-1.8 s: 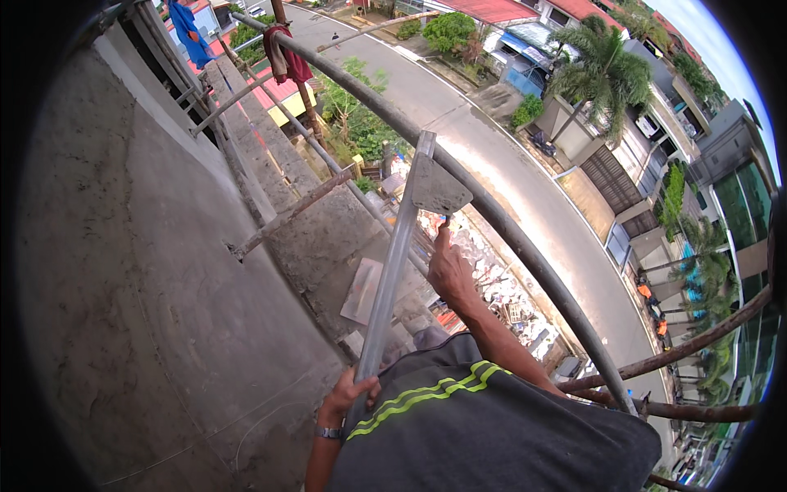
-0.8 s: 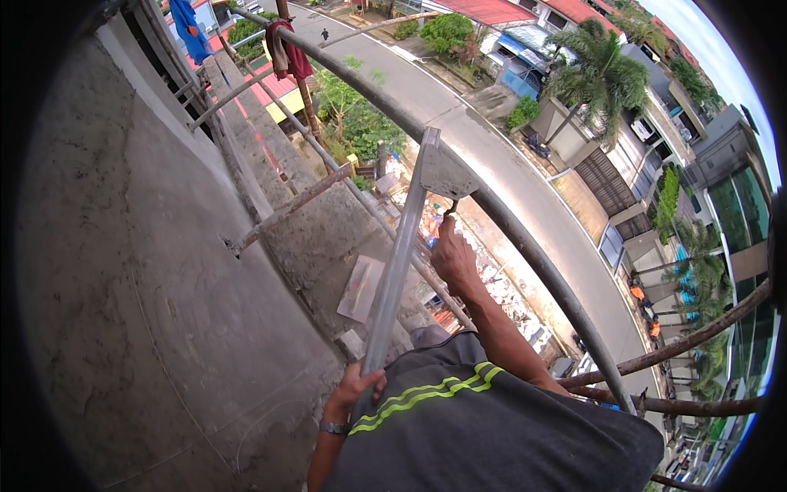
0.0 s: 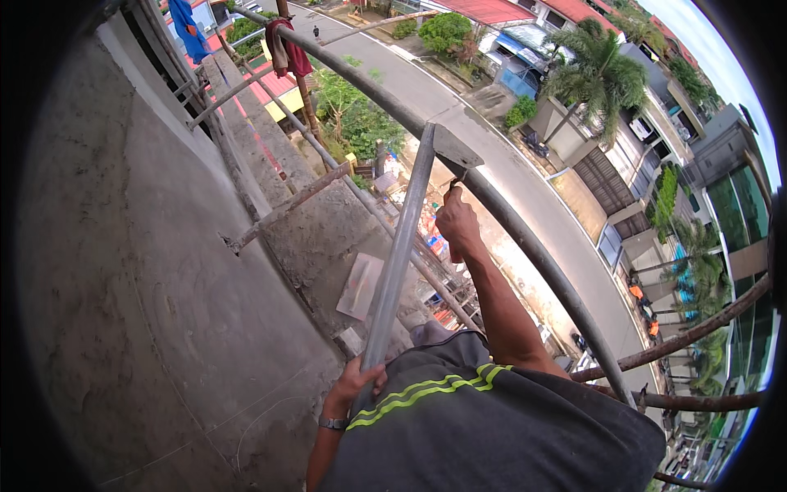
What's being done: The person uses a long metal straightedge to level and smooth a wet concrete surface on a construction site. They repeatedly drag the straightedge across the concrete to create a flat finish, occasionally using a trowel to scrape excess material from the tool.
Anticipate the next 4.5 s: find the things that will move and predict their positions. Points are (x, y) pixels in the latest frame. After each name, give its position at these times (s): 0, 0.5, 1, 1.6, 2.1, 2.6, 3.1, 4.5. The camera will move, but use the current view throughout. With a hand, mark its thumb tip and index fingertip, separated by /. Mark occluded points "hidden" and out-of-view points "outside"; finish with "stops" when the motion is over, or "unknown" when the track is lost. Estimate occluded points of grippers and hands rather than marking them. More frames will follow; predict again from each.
long metal straightedge: (395, 267) (396, 261) (391, 258) (386, 270) (386, 283) (387, 268) (380, 253) (383, 254)
pointed trowel with orange handle: (459, 155) (448, 202) (439, 237) (412, 314) (429, 245) (420, 200) (424, 149) (433, 121)
left hand: (382, 367)/(387, 362) (380, 359)/(386, 353) (380, 333)/(383, 336) (366, 309)/(387, 324) (367, 308)/(386, 325) (380, 321)/(396, 312) (369, 319)/(374, 317) (375, 316)/(379, 315)
right hand: (445, 212)/(452, 204) (440, 256)/(449, 246) (436, 291)/(444, 280) (441, 332)/(445, 318) (444, 295)/(452, 285) (431, 256)/(440, 246) (424, 195)/(432, 194) (430, 155)/(437, 161)

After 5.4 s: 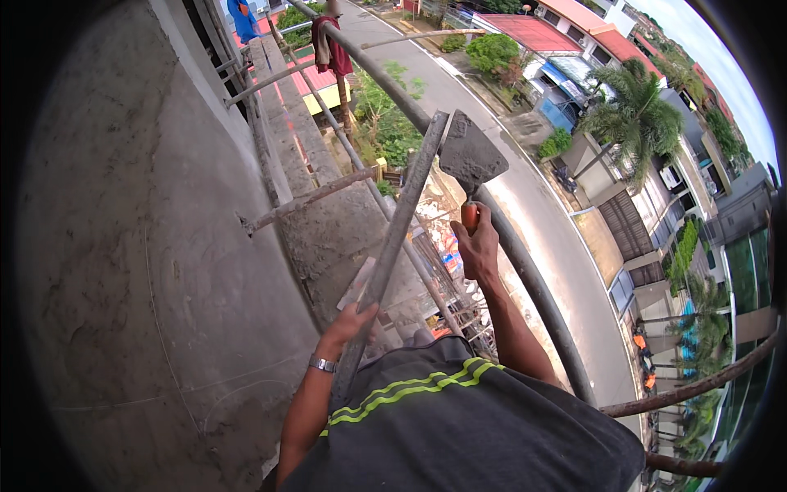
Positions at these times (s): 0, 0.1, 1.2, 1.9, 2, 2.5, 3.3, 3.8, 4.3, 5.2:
long metal straightedge: (385, 263) (384, 264) (377, 281) (374, 272) stops
pointed trowel with orange handle: (471, 160) (480, 149) (444, 119) (443, 129) (448, 127) (462, 144) (463, 94) (445, 106) (442, 114) (443, 113)
left hand: (376, 304)/(379, 315) (375, 304)/(378, 316) (367, 326)/(368, 338) (361, 324)/(359, 337) (361, 324)/(358, 338) (359, 326)/(357, 340) (359, 319)/(355, 335) (359, 317)/(356, 334) (358, 314)/(357, 331) (357, 308)/(357, 326)
right hand: (452, 232)/(464, 223) (456, 212)/(470, 206) (455, 157)/(469, 149) (459, 162)/(470, 145) (458, 159)/(474, 139) (452, 150)/(467, 136) (462, 148)/(484, 126) (458, 150)/(474, 127) (459, 153)/(475, 131) (456, 161)/(471, 137)

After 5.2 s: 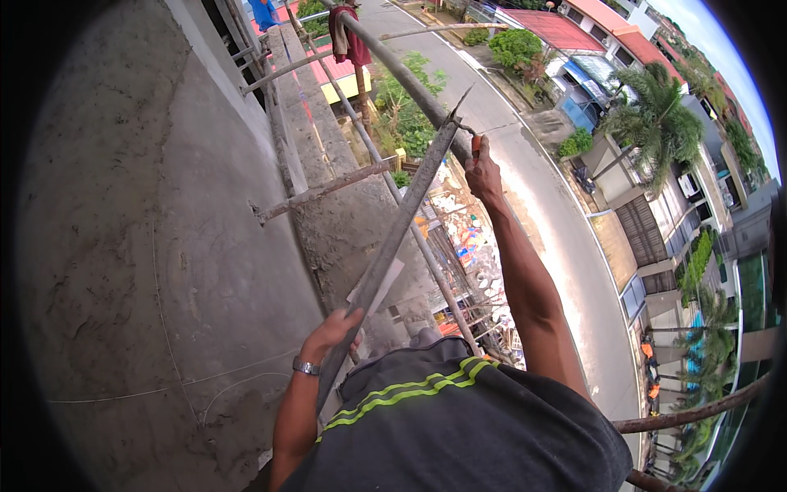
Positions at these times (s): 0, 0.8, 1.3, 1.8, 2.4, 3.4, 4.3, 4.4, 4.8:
pointed trowel with orange handle: (457, 111) (470, 85) (459, 105) (452, 106) (451, 108) (456, 99) (453, 106) (454, 106) (470, 90)
right hand: (470, 161)/(487, 137) (473, 139)/(493, 115) (475, 149)/(488, 123) (464, 159)/(477, 130) (468, 159)/(479, 127) (476, 146)/(489, 119) (471, 154)/(486, 127) stops

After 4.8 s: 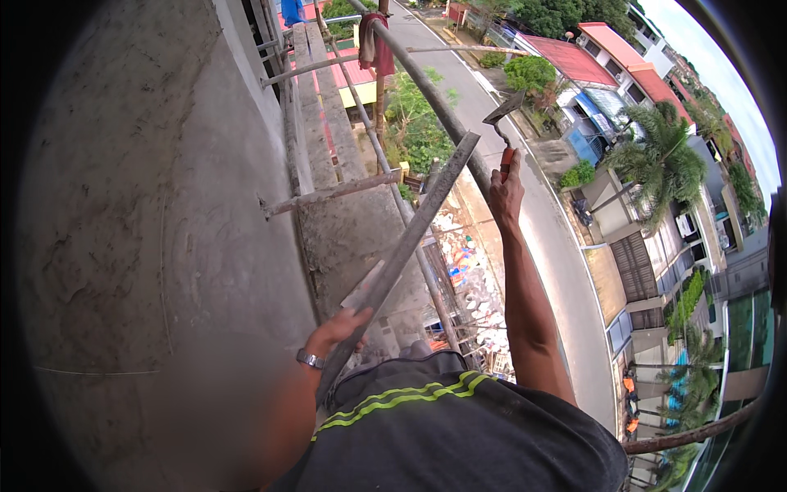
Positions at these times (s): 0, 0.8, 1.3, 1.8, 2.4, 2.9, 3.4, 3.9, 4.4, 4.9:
long metal straightedge: (392, 268) (399, 266) (400, 264) (411, 256) (416, 248) (411, 250) (412, 247) (370, 260) (333, 392) (342, 407)
pointed trowel with orange handle: (500, 116) (497, 117) (485, 124) (497, 136) (494, 119) (490, 113) (481, 128) (539, 137) (543, 138) (528, 135)
left hand: (371, 306)/(371, 324) (382, 300)/(378, 315) (385, 296)/(380, 308) (402, 276)/(395, 290) (409, 266)/(402, 282) (404, 271)/(398, 284) (403, 267)/(396, 279) (356, 301)/(360, 305) (319, 409)/(310, 402) (347, 417)/(350, 421)
right hand: (495, 176)/(514, 153) (497, 182)/(514, 155) (495, 187)/(512, 158) (503, 195)/(523, 167) (507, 184)/(516, 150) (506, 181)/(517, 147) (503, 184)/(513, 149) (516, 189)/(524, 190) (522, 190)/(529, 189) (515, 194)/(522, 191)

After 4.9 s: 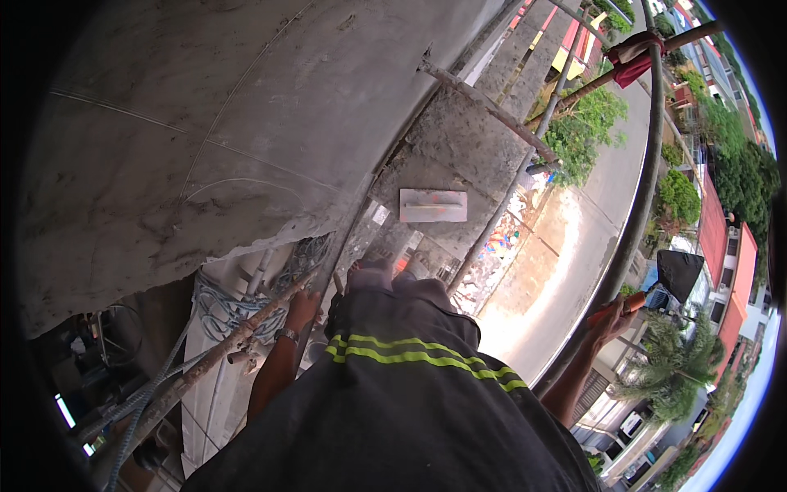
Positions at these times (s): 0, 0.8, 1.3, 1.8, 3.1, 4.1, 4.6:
long metal straightedge: (322, 280) (347, 246) (347, 240) (349, 239) hidden outside outside
pointed trowel with orange handle: (675, 276) (433, 241) (457, 175) stops
left hand: (318, 293)/(316, 298) (335, 307)/(324, 305) (323, 309)/(316, 305) (326, 313)/(316, 302) (124, 308)/(103, 330) (109, 306)/(93, 320) (112, 302)/(97, 311)
right hand: (623, 294)/(626, 296) (426, 270)/(430, 266) (450, 195)/(455, 199) (444, 215)/(448, 217) outside unknown

